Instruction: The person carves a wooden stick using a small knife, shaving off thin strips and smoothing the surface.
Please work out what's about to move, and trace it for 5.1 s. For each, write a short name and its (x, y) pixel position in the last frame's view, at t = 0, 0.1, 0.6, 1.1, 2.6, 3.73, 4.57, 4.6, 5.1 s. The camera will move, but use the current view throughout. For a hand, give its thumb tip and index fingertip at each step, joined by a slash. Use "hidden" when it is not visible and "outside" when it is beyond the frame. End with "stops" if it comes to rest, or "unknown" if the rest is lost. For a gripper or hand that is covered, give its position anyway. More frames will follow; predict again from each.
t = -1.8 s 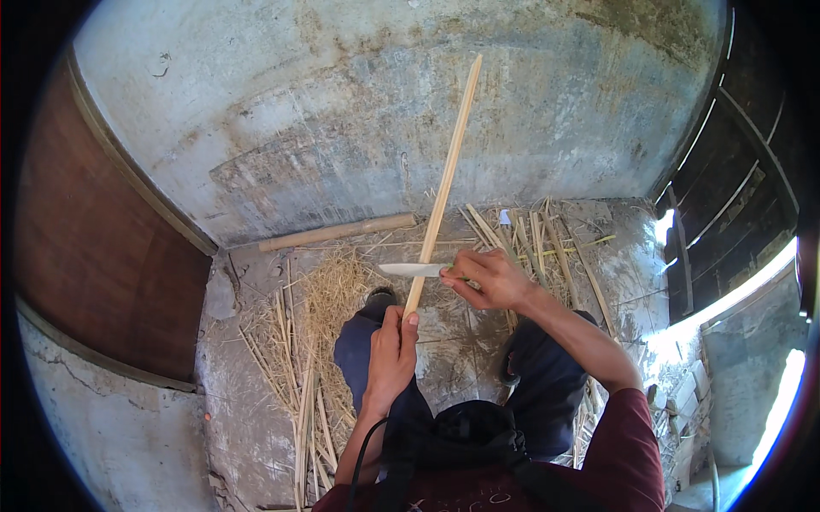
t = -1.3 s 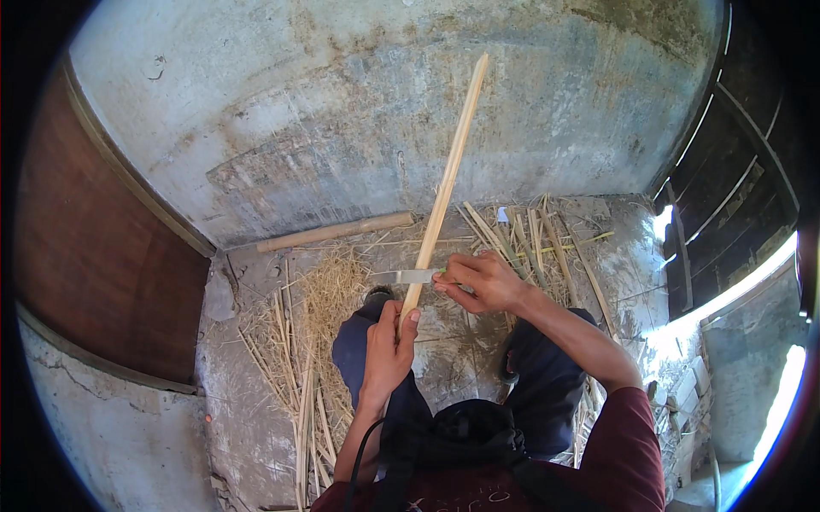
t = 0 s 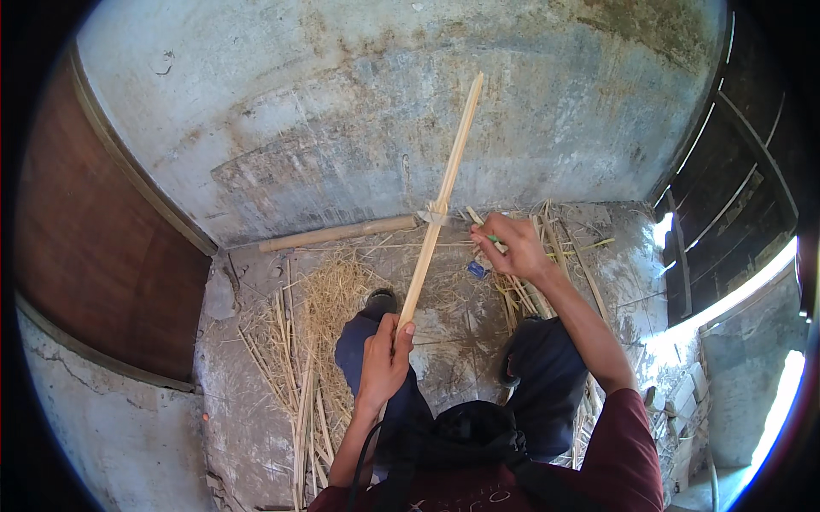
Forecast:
long flat bamboo stick: (433, 232) (430, 235) (440, 265) (438, 277) (427, 254) (442, 220) stops
small green-handled knife: (469, 227) (465, 228) (514, 173) (539, 166) (448, 253) (433, 281) (434, 274) (434, 274) (436, 267)
left hand: (410, 325)/(406, 333) (408, 328)/(404, 335) (407, 353)/(403, 359) (404, 362)/(401, 368) (417, 333)/(415, 343) (439, 305)/(429, 305) (429, 305)/(422, 308) stops
right hand: (474, 245)/(478, 240) (476, 238)/(481, 235) (517, 188)/(522, 189) (541, 173)/(546, 176) (461, 260)/(464, 252) (443, 294)/(446, 286) (444, 286)/(451, 279) stops

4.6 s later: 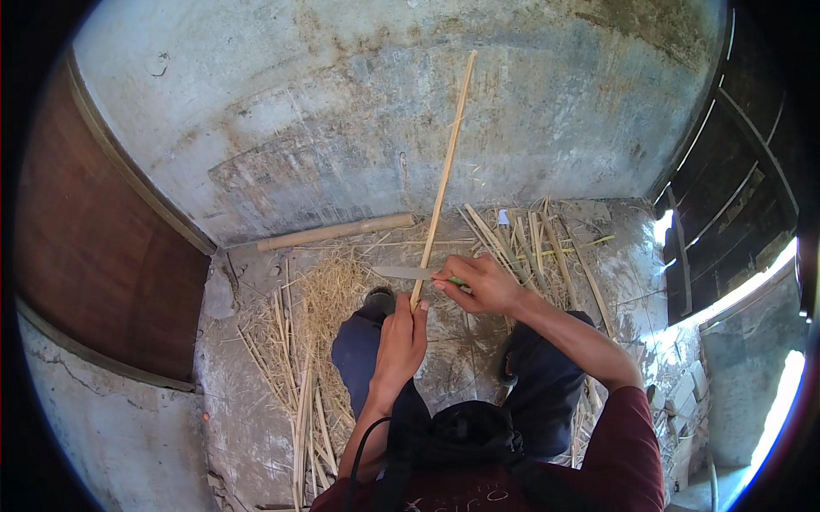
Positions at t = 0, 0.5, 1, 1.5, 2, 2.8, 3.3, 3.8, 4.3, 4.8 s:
long flat bamboo stick: (434, 219) (432, 222) (428, 226) (424, 242) (426, 252) (427, 270) (429, 288) (433, 297) (415, 257) (430, 252)
small green-handled knife: (429, 274) (432, 267) (438, 257) (458, 232) (455, 235) (463, 222) (495, 191) (550, 170) (531, 151) (462, 230)
left hand: (424, 304)/(418, 308) (422, 303)/(415, 307) (417, 307)/(410, 311) (413, 321)/(406, 323) (412, 332)/(403, 335) (408, 345)/(400, 346) (406, 362)/(398, 362) (403, 375)/(394, 377) (397, 323)/(409, 338) (425, 300)/(428, 317)
right hand: (439, 287)/(446, 279) (438, 282)/(445, 276) (448, 267)/(454, 261) (464, 243)/(470, 237) (463, 241)/(467, 237) (472, 229)/(475, 224) (501, 196)/(508, 195) (546, 174)/(550, 175) (527, 167)/(535, 162) (468, 241)/(474, 221)

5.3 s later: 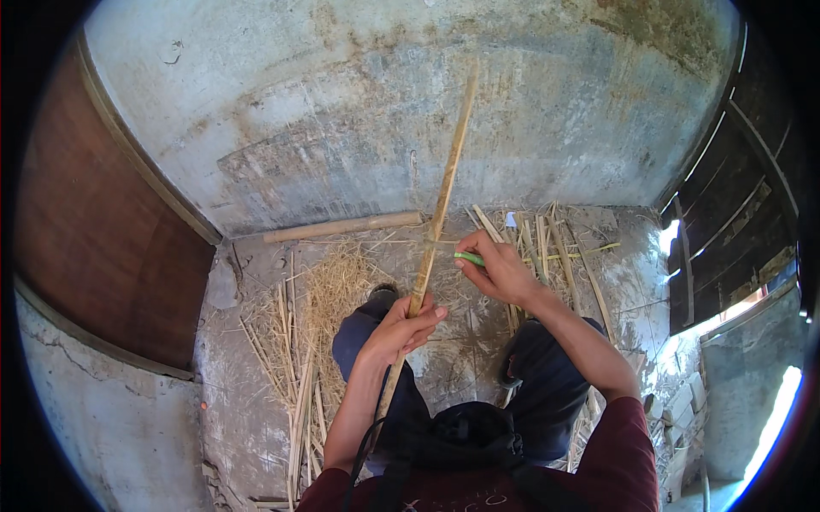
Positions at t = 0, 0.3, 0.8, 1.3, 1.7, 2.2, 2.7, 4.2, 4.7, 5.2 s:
small green-handled knife: (450, 252) (440, 263) (437, 280) (440, 271) (442, 271) (432, 270) (428, 279) (429, 274) (452, 241) (435, 278)
left hand: (444, 308)/(418, 317) (443, 300)/(422, 318) (435, 291)/(430, 311) (439, 293)/(434, 311) (434, 290)/(432, 299) (414, 272)/(424, 298) (412, 276)/(417, 304) (417, 279)/(415, 304) (426, 289)/(416, 304) (424, 302)/(427, 306)
right hand: (460, 263)/(465, 247) (452, 273)/(454, 254) (451, 285)/(451, 274) (458, 278)/(455, 265) (458, 276)/(456, 257) (443, 280)/(442, 267) (439, 291)/(439, 284) (442, 291)/(443, 286) (459, 260)/(457, 256) (448, 284)/(445, 281)

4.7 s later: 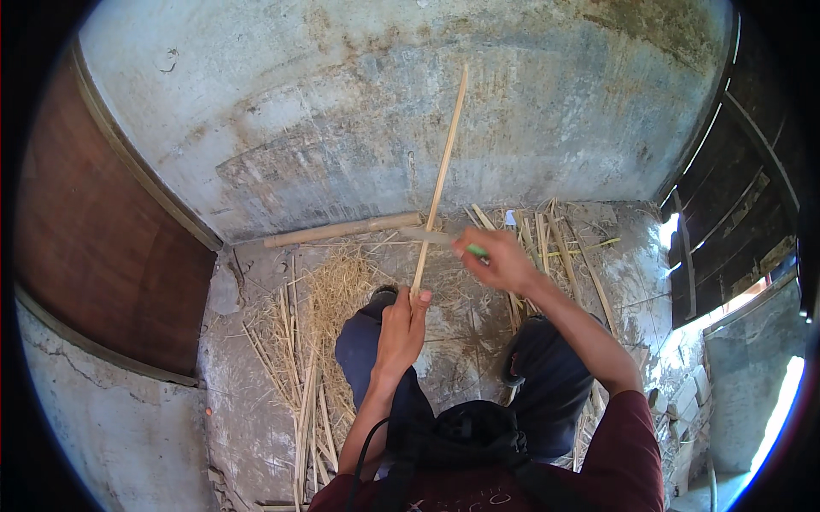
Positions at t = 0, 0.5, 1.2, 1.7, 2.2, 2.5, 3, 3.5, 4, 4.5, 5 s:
long flat bamboo stick: (427, 238) (433, 243) (427, 251) (418, 253) (427, 247) (430, 248) (431, 250) (426, 252) (429, 268) (428, 277) (419, 294)
small green-handled knife: (451, 241) (435, 277) (455, 244) (445, 256) (451, 243) (453, 239) (441, 254) (450, 238) (495, 187) (503, 177) (538, 167)
left hand: (426, 289)/(417, 304) (425, 302)/(428, 306) (421, 307)/(418, 311) (417, 312)/(408, 316) (420, 315)/(411, 318) (421, 318)/(411, 318) (419, 320)/(409, 320) (414, 321)/(404, 323) (409, 346)/(399, 346) (404, 355)/(395, 356) (395, 375)/(385, 374)
right hand: (458, 259)/(456, 256) (447, 283)/(445, 280) (465, 254)/(466, 247) (457, 266)/(455, 261) (459, 255)/(461, 252) (460, 260)/(459, 254) (454, 265)/(450, 260) (463, 245)/(459, 241) (499, 196)/(499, 193) (506, 185)/(507, 182) (541, 169)/(544, 166)

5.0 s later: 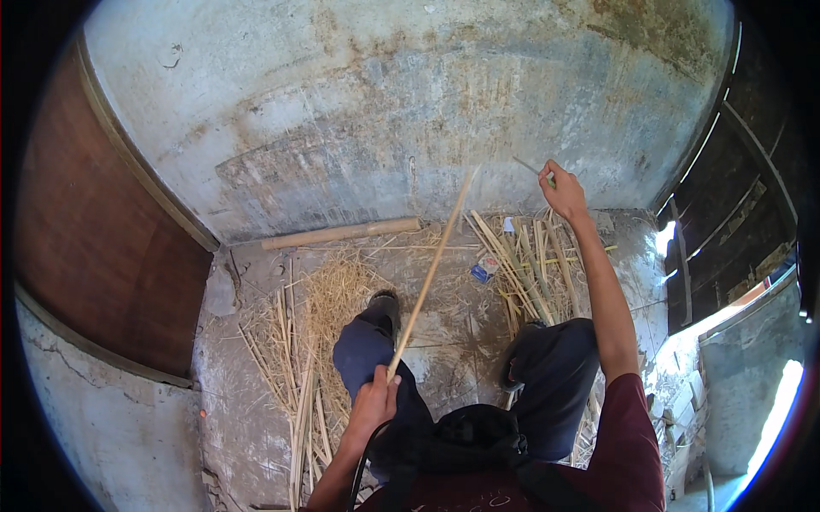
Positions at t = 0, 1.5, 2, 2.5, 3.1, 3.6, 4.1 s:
long flat bamboo stick: (422, 298) (444, 231) (419, 241) (416, 245) (425, 239) (438, 244) (435, 247)
small green-handled knife: (539, 174) (449, 243) (425, 258) (435, 240) (464, 209) (448, 238) (468, 207)
left hand: (398, 379)/(387, 379) (438, 264)/(446, 278) (421, 278)/(424, 281) (415, 283)/(417, 284) (422, 291)/(426, 292) (427, 302)/(429, 300) (422, 310)/(422, 309)
right hand: (543, 177)/(546, 173) (459, 254)/(461, 245) (436, 266)/(438, 260) (440, 250)/(445, 248) (471, 216)/(476, 216) (457, 248)/(460, 243) (473, 212)/(480, 211)

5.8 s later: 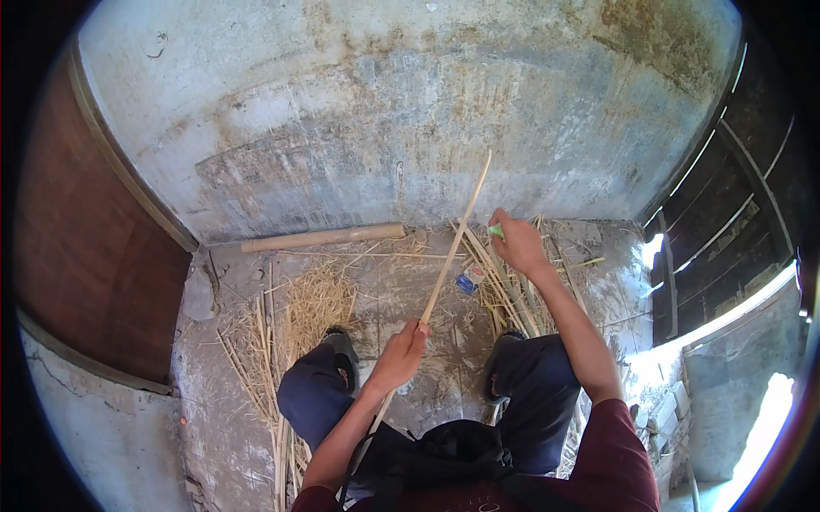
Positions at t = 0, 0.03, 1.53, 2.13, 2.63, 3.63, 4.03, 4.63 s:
long flat bamboo stick: (433, 300) (436, 300) (411, 277) (412, 270) (414, 268) (415, 255) (417, 256) (422, 261)
small green-handled knife: (487, 228) (492, 223) (429, 275) (420, 291) (425, 282) (424, 287) (425, 291) (438, 272)
left hand: (421, 328)/(425, 331) (423, 329)/(426, 331) (406, 302)/(419, 312) (411, 309)/(415, 314) (413, 311)/(409, 318) (414, 306)/(411, 304) (414, 308)/(412, 306) (416, 314)/(413, 314)
right hand: (496, 235)/(498, 225) (502, 230)/(503, 220) (444, 285)/(440, 267) (432, 302)/(430, 290) (436, 289)/(439, 284) (433, 298)/(436, 293) (434, 299)/(437, 294) (445, 281)/(448, 276)

